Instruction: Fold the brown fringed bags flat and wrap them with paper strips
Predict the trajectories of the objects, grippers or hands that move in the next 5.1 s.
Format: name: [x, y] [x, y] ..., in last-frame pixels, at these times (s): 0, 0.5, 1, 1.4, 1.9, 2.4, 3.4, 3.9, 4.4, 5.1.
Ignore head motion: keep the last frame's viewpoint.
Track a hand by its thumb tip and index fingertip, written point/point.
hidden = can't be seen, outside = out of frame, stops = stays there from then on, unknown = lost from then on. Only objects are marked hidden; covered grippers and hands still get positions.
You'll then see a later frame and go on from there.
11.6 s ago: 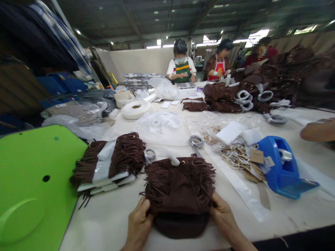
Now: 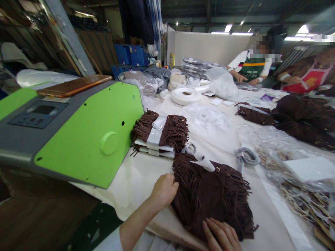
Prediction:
brown fringed bag: [210, 199] [214, 198] [211, 198] [212, 197] [211, 193] [210, 196] [206, 195] [203, 195] [208, 192] [204, 193]
left hand: [178, 185]/[174, 187] [184, 187]/[177, 192] [178, 193]/[176, 192] [192, 209]/[207, 202] [201, 220]/[218, 214] [207, 244]/[224, 229] [198, 227]/[208, 226] [187, 220]/[199, 216] [229, 224]/[229, 194] [182, 189]/[187, 174]
right hand: [213, 237]/[201, 225] [215, 235]/[204, 226] [215, 238]/[201, 225] [217, 239]/[205, 227] [256, 247]/[242, 224] [252, 239]/[244, 208] [219, 205]/[223, 189] [219, 201]/[216, 189] [221, 205]/[213, 196] [218, 199]/[223, 185]

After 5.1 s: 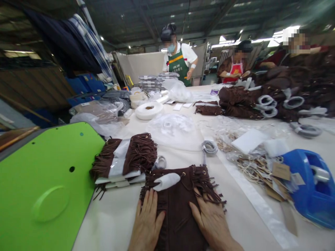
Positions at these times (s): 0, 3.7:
brown fringed bag: [177, 206] [186, 206]
left hand: [157, 212]/[156, 195] [161, 231]/[188, 217]
right hand: [191, 204]/[193, 188] outside

